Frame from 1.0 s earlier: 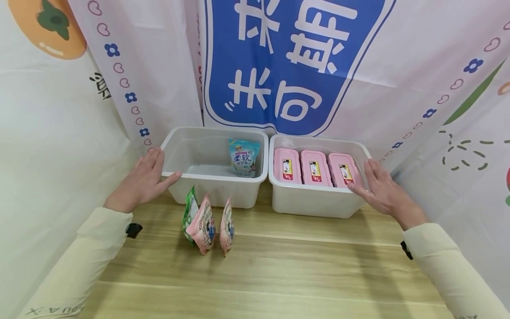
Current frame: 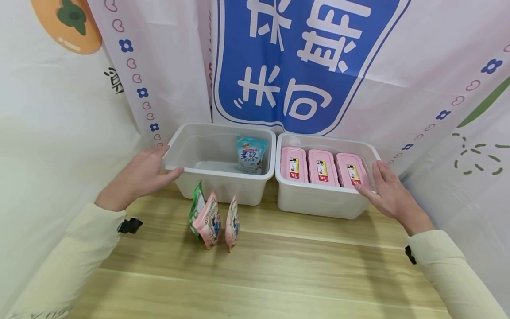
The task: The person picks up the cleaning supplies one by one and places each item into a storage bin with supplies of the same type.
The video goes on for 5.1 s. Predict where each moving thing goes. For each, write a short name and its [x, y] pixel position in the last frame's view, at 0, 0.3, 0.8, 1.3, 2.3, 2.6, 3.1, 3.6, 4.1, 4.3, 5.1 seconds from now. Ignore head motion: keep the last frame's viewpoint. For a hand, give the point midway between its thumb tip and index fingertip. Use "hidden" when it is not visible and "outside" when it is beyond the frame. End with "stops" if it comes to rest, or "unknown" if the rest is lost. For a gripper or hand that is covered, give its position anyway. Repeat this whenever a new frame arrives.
green detergent pouch: [196, 208] [196, 208] [196, 208] [196, 208] [194, 206] [193, 205] [193, 205] [191, 208] [190, 204] [190, 202] [188, 189]
left hand: [172, 159] [171, 172] [178, 196] [187, 206] [183, 203] [181, 200] [179, 198] [179, 195] [175, 187] [174, 185] [169, 171]

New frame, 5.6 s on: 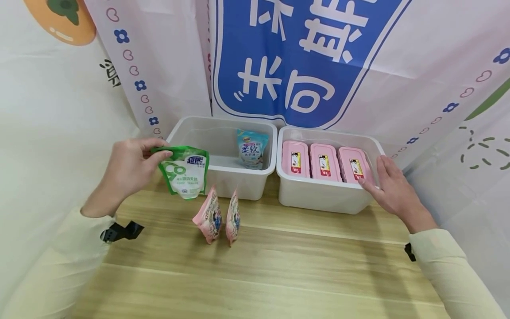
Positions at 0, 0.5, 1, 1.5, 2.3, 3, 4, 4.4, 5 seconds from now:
green detergent pouch: [185, 172] [184, 159] [189, 141] [193, 130] [199, 121] [207, 121] [213, 130] [215, 131] [216, 134]
left hand: [164, 152] [162, 136] [167, 117] [173, 105] [180, 95] [190, 97] [197, 109] [201, 111] [204, 116]

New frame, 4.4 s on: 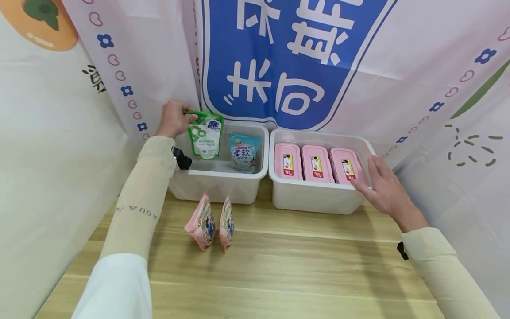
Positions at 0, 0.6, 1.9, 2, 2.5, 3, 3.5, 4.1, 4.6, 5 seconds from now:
green detergent pouch: [205, 135] [207, 138] [207, 148] [207, 148] [203, 150] [200, 151] stops
left hand: [191, 115] [194, 120] [195, 131] [195, 132] [190, 133] [186, 133] [184, 129] [176, 129] [175, 143] [179, 160]

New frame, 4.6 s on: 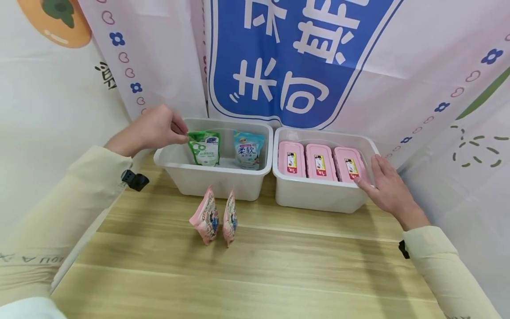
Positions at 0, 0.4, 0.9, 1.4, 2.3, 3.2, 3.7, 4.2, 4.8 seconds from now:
pink detergent pouch: [206, 217] [206, 217] [206, 217] [206, 217] [207, 217] [201, 213] [197, 209] [193, 205] [190, 196]
left hand: [182, 139] [186, 155] [191, 181] [193, 198] [199, 212] [191, 203] [184, 199] [178, 194] [176, 183]

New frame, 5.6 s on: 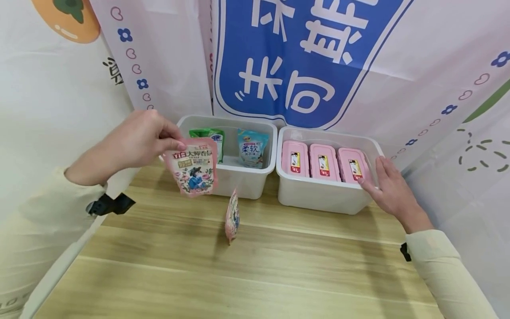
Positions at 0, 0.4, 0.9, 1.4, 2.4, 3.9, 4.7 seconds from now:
pink detergent pouch: [192, 167] [194, 151] [197, 137] [201, 131] [202, 135] [208, 149] [210, 153]
left hand: [178, 149] [177, 130] [181, 114] [186, 109] [189, 117] [196, 139] [199, 144]

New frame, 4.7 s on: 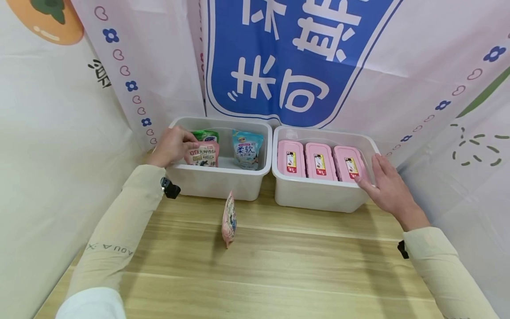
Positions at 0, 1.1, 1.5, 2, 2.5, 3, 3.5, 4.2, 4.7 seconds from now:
left hand: [192, 146] [190, 150] [189, 147] [186, 144] [189, 149] [198, 165] [206, 185] [224, 210] [218, 209]

